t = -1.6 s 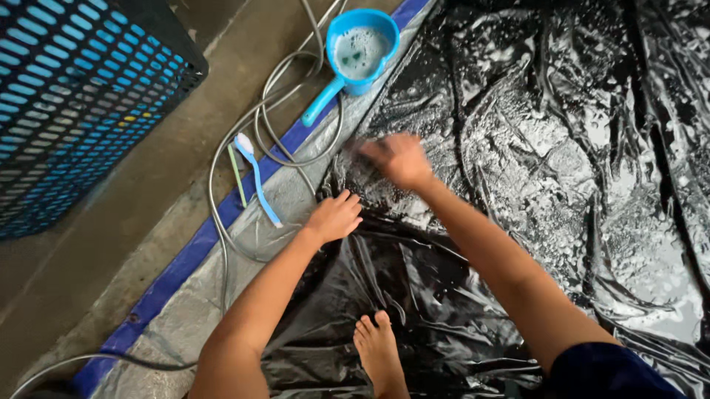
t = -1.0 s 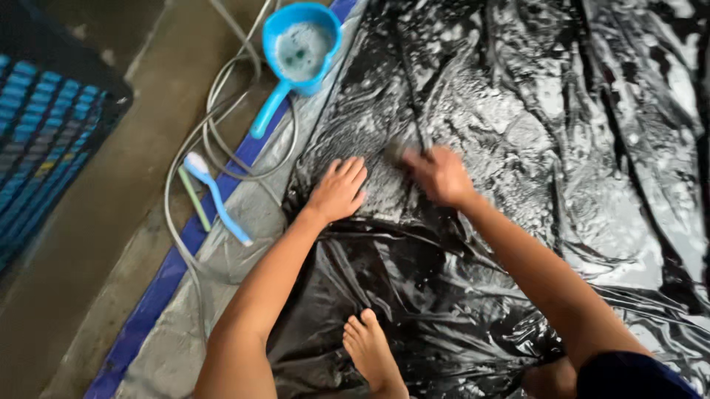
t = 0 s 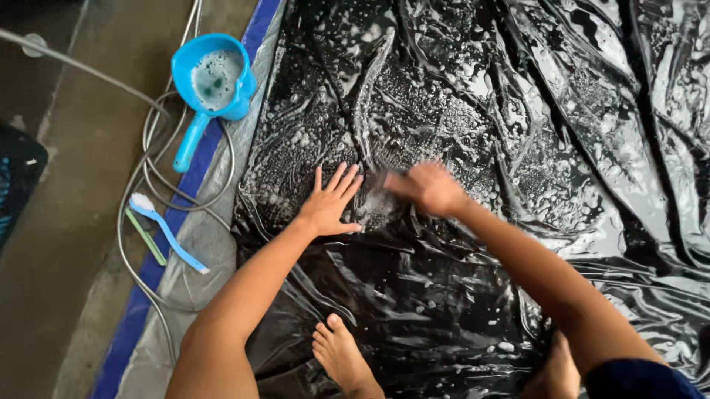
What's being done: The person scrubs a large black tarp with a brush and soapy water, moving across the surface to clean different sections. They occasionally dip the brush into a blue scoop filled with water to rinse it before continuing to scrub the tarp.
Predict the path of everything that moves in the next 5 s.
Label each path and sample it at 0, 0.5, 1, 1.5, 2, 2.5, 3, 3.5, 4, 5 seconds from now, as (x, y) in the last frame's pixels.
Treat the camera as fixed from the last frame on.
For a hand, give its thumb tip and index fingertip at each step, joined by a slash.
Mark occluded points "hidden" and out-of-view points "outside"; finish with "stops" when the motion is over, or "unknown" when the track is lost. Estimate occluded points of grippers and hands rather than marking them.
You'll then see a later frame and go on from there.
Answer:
brown scrub brush: (390, 182) (399, 84) (420, 138) (413, 126) (406, 136) (363, 211) (370, 204) stops
large black tarp: (477, 194) (477, 194) (477, 194) (477, 194) (477, 194) (455, 217) (451, 236) (429, 246) (398, 246) (380, 263)
left hand: (363, 234)/(363, 183) (362, 237)/(365, 185) (404, 242)/(388, 181) (413, 252)/(388, 182) (414, 255)/(393, 183) (348, 272)/(345, 263) (344, 265)/(346, 260) (294, 262)/(289, 260) (257, 272)/(241, 261) (242, 259)/(238, 261)
right hand: (408, 186)/(389, 176) (386, 87)/(408, 108) (431, 159)/(415, 142) (416, 136)/(407, 127) (409, 155)/(404, 140) (364, 226)/(367, 218) (341, 263)/(338, 256) (306, 275)/(313, 266) (240, 255)/(235, 248) (229, 248)/(224, 249)

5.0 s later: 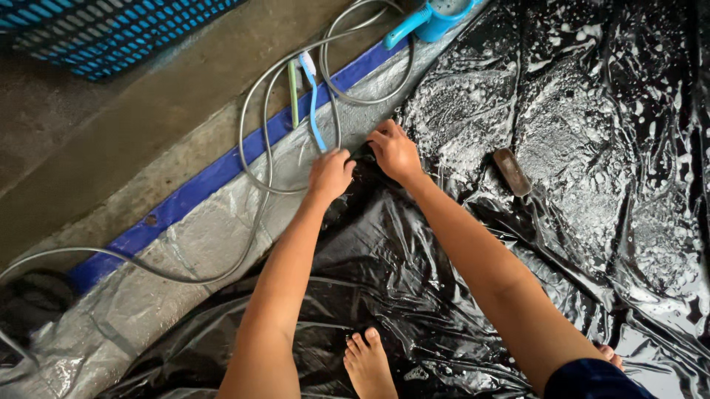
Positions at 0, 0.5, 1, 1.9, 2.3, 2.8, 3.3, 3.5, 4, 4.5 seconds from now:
brown scrub brush: (511, 173) (511, 173) (511, 173) (404, 141) (380, 130) (401, 117) (380, 179) (445, 127) (417, 177) (464, 167)
left hand: (362, 163)/(353, 164) (344, 174)/(336, 159) (363, 218)/(364, 175) (377, 212)/(372, 176) (375, 213)/(368, 179) (360, 202)/(352, 189) (357, 206)/(352, 187) (357, 207)/(353, 189) (374, 218)/(370, 189) (402, 228)/(404, 204)
right hand: (366, 143)/(363, 142) (371, 217)/(377, 207) (372, 237)/(374, 231) (395, 166)/(397, 142) (384, 145)/(380, 122) (399, 133)/(398, 107) (380, 192)/(366, 175) (439, 145)/(444, 119) (468, 156)/(475, 130) (455, 204)/(451, 185)

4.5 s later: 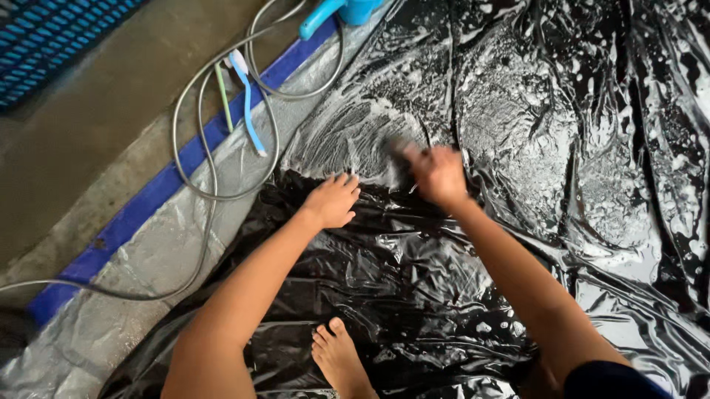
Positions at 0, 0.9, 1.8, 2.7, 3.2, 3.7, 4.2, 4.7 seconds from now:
brown scrub brush: (405, 151) (363, 140) (360, 100) (431, 177) (442, 192) (484, 158) (412, 174) (384, 81)
left hand: (356, 220)/(357, 196) (328, 199)/(318, 171) (329, 204)/(318, 172) (408, 232)/(420, 212) (408, 234)/(410, 231) (375, 228)/(384, 218) (389, 208)/(395, 192) (381, 152)/(377, 127)
right hand: (403, 189)/(395, 171) (372, 151)/(361, 137) (364, 114)/(356, 90) (441, 184)/(439, 163) (442, 204)/(434, 185) (471, 178)/(475, 151) (415, 190)/(403, 170) (384, 108)/(382, 78)

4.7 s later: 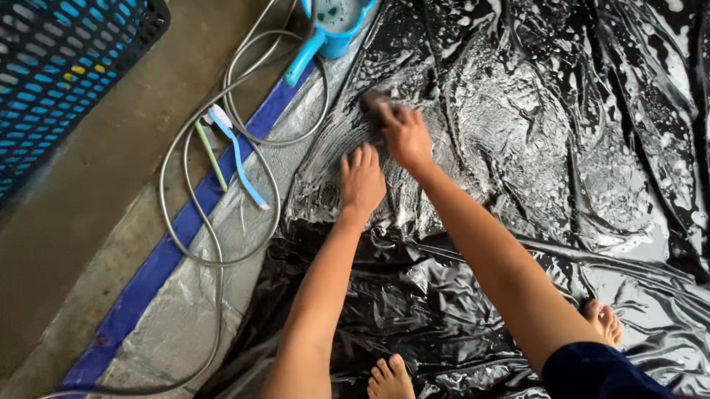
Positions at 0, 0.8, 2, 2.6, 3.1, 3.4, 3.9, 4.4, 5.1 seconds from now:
brown scrub brush: (379, 107) (398, 145) (509, 216) (488, 229) (503, 215) (464, 254) (464, 199) (420, 203) (501, 140)
left hand: (383, 176)/(374, 152) (387, 176)/(377, 156) (452, 253)/(460, 245) (473, 270)/(474, 266) (462, 296)/(462, 290) (408, 295)/(433, 274) (428, 302)/(430, 294) (405, 310)/(397, 280) (397, 283)/(396, 261)
right hand: (380, 132)/(374, 103) (406, 164)/(394, 147) (513, 231)/(504, 217) (491, 244)/(479, 230) (506, 234)/(498, 219) (475, 269)/(457, 256) (461, 214)/(458, 197) (422, 225)/(412, 208) (492, 154)/(505, 128)

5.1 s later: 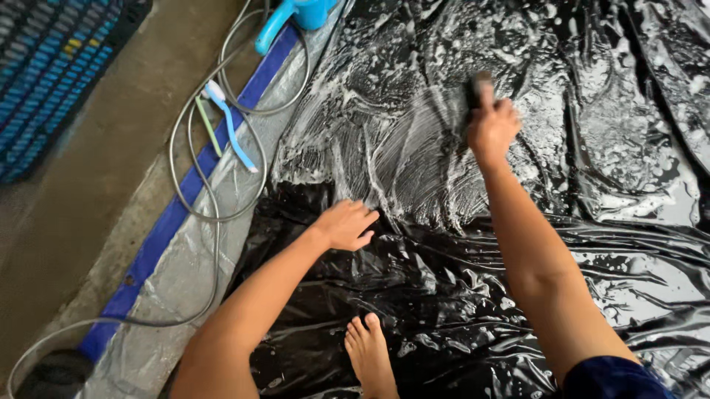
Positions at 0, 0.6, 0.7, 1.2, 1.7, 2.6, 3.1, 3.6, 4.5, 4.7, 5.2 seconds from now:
brown scrub brush: (481, 93) (473, 184) (498, 174) (442, 167) (408, 69) (341, 73) (394, 96) (464, 137) (505, 133) (446, 135) (525, 154)
blue plastic scoop: (305, 10) (305, 10) (305, 10) (305, 10) (305, 10) outside outside (376, 67) (443, 132) stops
left hand: (377, 241)/(379, 220) (442, 249)/(467, 230) (447, 256)/(468, 241) (420, 205)/(422, 193) (354, 143)/(352, 126) (322, 28)/(313, 28) (317, 27)/(317, 44) (366, 128)/(362, 144) (427, 212)/(424, 198) (438, 252)/(459, 225) (474, 258)/(482, 238)
right hand: (474, 108)/(483, 79) (484, 203)/(469, 186) (507, 189)/(493, 171) (447, 191)/(440, 167) (412, 95)/(407, 65) (342, 94)/(325, 73) (399, 122)/(389, 95) (468, 164)/(461, 138) (496, 160)/(509, 134) (429, 156)/(430, 141) (515, 174)/(528, 147)

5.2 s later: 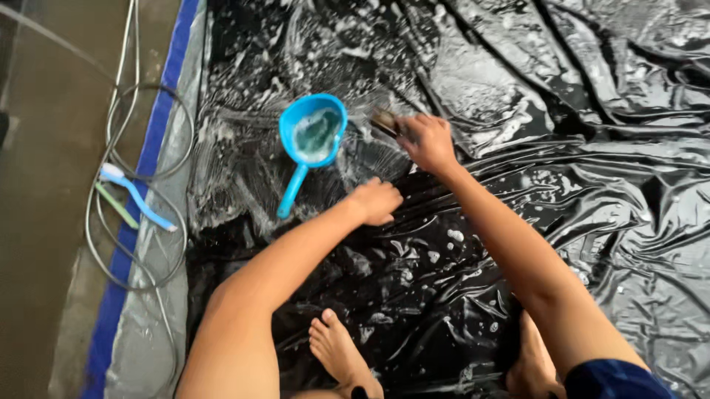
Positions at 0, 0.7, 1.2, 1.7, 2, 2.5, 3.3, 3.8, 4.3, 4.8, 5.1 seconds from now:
brown scrub brush: (389, 124) (429, 175) (415, 174) (410, 165) (395, 102) (395, 124) (469, 119) (461, 196) (465, 163) (454, 138) (452, 139)
left hand: (397, 228)/(399, 208) (434, 232)/(434, 226) (432, 238)/(431, 230) (441, 231)/(436, 224) (459, 213)/(445, 208) (446, 234)/(444, 210) (481, 232)/(479, 233) (483, 231)/(480, 230) (483, 238)/(482, 234) (489, 251)/(471, 244) (447, 242)/(431, 219)
right hand: (389, 144)/(390, 118) (444, 179)/(423, 178) (431, 186)/(411, 182) (428, 170)/(405, 171) (406, 124)/(393, 106) (410, 143)/(394, 126) (472, 140)/(464, 119) (478, 206)/(460, 202) (474, 181)/(460, 171) (457, 154)/(449, 136) (462, 161)/(443, 146)

